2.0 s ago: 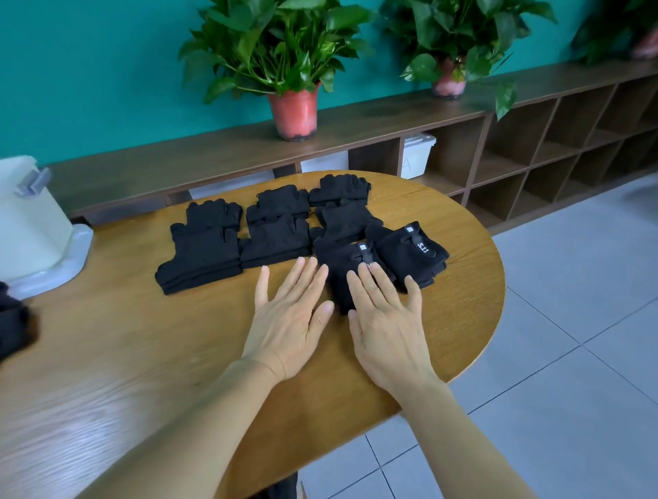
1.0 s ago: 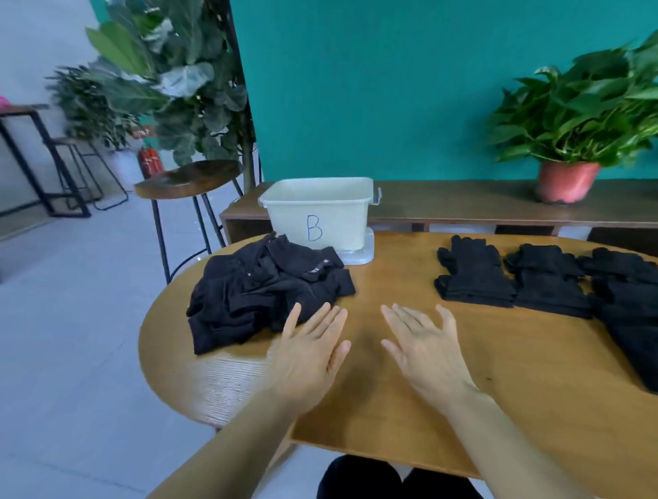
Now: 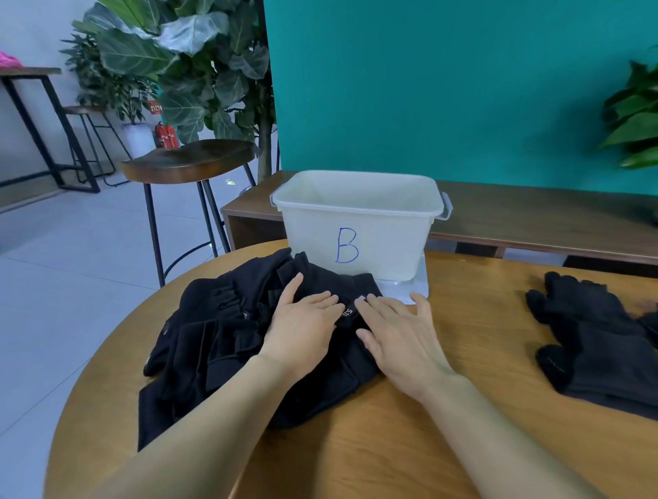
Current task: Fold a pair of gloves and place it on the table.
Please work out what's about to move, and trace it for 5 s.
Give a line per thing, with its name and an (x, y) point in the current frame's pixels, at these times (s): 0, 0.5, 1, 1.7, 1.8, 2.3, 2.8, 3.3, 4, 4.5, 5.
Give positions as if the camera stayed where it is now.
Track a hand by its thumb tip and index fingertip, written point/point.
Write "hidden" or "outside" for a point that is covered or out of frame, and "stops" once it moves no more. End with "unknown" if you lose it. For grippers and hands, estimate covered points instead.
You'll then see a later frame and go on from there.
black fingerless glove: (344, 298) (402, 298) outside outside outside outside outside outside outside outside outside
left hand: (323, 335)/(336, 315) (386, 276)/(385, 301) (572, 495)/(601, 451) outside outside outside (582, 495)/(604, 491) outside outside/(500, 472) outside/(464, 442) outside/(361, 433)
right hand: (364, 329)/(366, 309) (438, 287)/(455, 222) (631, 429)/(644, 452) outside outside outside outside outside outside outside/(608, 473) outside/(496, 433)

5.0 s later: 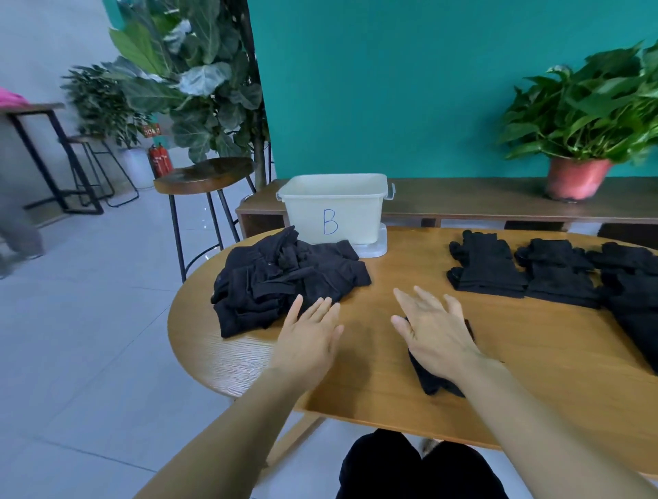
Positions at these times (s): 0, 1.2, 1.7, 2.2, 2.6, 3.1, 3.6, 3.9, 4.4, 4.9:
black fingerless glove: (327, 280) (336, 282) (383, 267) (417, 284) (453, 276) (449, 275) (449, 307) (443, 346) (440, 345) (435, 344)
left hand: (339, 319)/(338, 296) (334, 264)/(333, 246) (375, 253)/(380, 237) (393, 269)/(403, 259) (426, 279)/(435, 254) (429, 275)/(427, 267) (429, 317)/(431, 306) (398, 365)/(420, 348) (402, 358)/(422, 337) (431, 324)/(425, 299)
right hand: (397, 311)/(397, 284) (359, 260)/(357, 260) (397, 245)/(395, 239) (433, 249)/(433, 261) (467, 246)/(479, 273) (471, 264)/(464, 265) (474, 304)/(471, 305) (474, 364)/(461, 354) (483, 370)/(463, 355) (439, 336)/(431, 305)

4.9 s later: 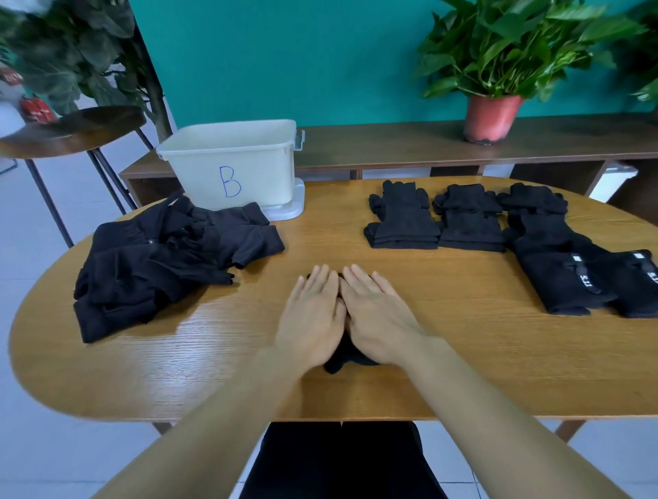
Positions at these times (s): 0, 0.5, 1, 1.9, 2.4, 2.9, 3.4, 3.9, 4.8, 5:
black fingerless glove: (344, 360) (344, 360) (344, 360) (354, 347) (356, 313) (361, 309) (345, 313) (408, 318) (468, 300) (477, 290)
black fingerless glove: (341, 314) (346, 317) (351, 313) (355, 317) (358, 298) (362, 297) (347, 304) (407, 308) (468, 295) (477, 286)
left hand: (337, 292)/(332, 263) (333, 311)/(326, 274) (337, 344)/(339, 320) (341, 354)/(343, 319) (334, 286)/(318, 268) (337, 288)/(333, 262) (356, 335)/(337, 296) (408, 332)/(401, 292) (468, 303)/(462, 269) (479, 292)/(473, 260)
right hand: (345, 304)/(338, 270) (354, 313)/(359, 279) (393, 321)/(386, 287) (370, 343)/(373, 328) (385, 286)/(397, 272) (391, 280)/(400, 260) (363, 315)/(363, 281) (418, 350)/(439, 335) (484, 325)/(477, 306) (499, 311)/(487, 294)

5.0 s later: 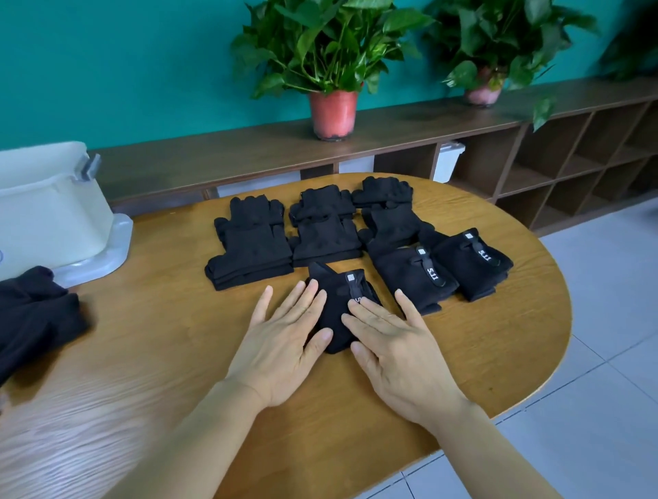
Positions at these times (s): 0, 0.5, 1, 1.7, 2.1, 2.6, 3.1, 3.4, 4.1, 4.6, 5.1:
black fingerless glove: (337, 311) (347, 299) (357, 287) stops
black fingerless glove: (339, 303) (348, 292) (360, 277) stops
black fingerless glove: (41, 324) (41, 324) (41, 324) (41, 324) (41, 324) (42, 329) (96, 380) (89, 429) (161, 430) (173, 435) (199, 414)
left hand: (328, 325)/(324, 281) (336, 309)/(330, 267) (261, 374)/(253, 318) outside outside (42, 341)/(48, 316) (70, 447)/(95, 390) outside outside/(161, 434) (170, 464)/(157, 390) (177, 456)/(178, 375)
right hand: (355, 337)/(345, 316) (372, 320)/(356, 301) (321, 352)/(320, 314) (39, 418)/(49, 370) (70, 351)/(56, 322) (70, 335)/(77, 320) (135, 434)/(148, 422) (93, 450)/(119, 444) (175, 492)/(216, 465) (155, 460)/(193, 378) (202, 426)/(223, 361)

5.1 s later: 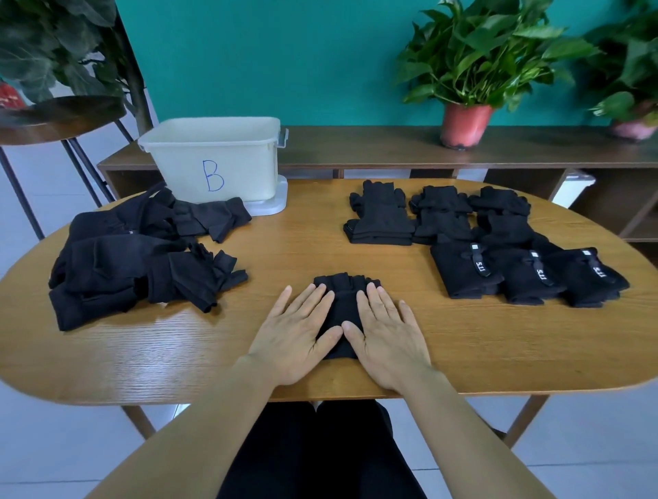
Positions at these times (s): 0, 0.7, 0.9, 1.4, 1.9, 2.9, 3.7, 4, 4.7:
black fingerless glove: (193, 276) (193, 276) (193, 276) (180, 270) (195, 262) (316, 234) (322, 240) (331, 237) (335, 261)
left hand: (339, 325)/(333, 285) (210, 309)/(211, 281) (160, 300)/(168, 269) (158, 274)/(173, 260) (174, 270)/(181, 242) (297, 226)/(303, 208) (304, 215)/(310, 204) (287, 223)/(287, 200) (320, 233)/(331, 224)
right hand: (347, 319)/(361, 287) (279, 294)/(278, 262) (230, 289)/(226, 258) (174, 295)/(188, 282) (204, 251)/(183, 263) (335, 171)/(332, 196) (337, 209)/(365, 230) (349, 206)/(382, 222) (347, 219)/(361, 211)

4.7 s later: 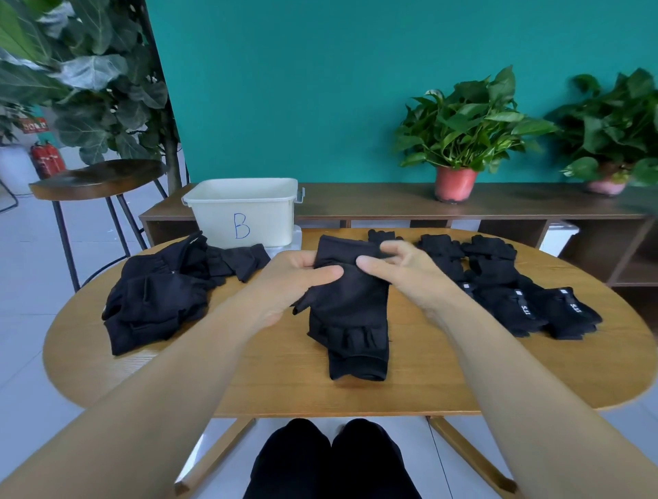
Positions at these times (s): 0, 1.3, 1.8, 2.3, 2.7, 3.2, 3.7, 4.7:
black fingerless glove: (359, 360) (359, 360) (359, 360) (359, 360) (359, 360) (359, 360) (359, 360) (360, 375)
black fingerless glove: (349, 293) (363, 270) (360, 317) (355, 331) (356, 336) (349, 338) (352, 341) (357, 338)
left hand: (337, 271)/(345, 264) (349, 267)/(339, 274) (342, 315)/(343, 309) (317, 349)/(334, 335) (312, 347)/(340, 334) (339, 332)/(341, 303) (341, 335)/(322, 307) (341, 370)/(347, 362)
right hand: (358, 260)/(368, 254) (386, 252)/(384, 263) (382, 309)/(376, 307) (381, 357)/(369, 343) (398, 359)/(376, 347) (349, 338)/(350, 308) (366, 339)/(369, 309) (372, 387)/(365, 340)

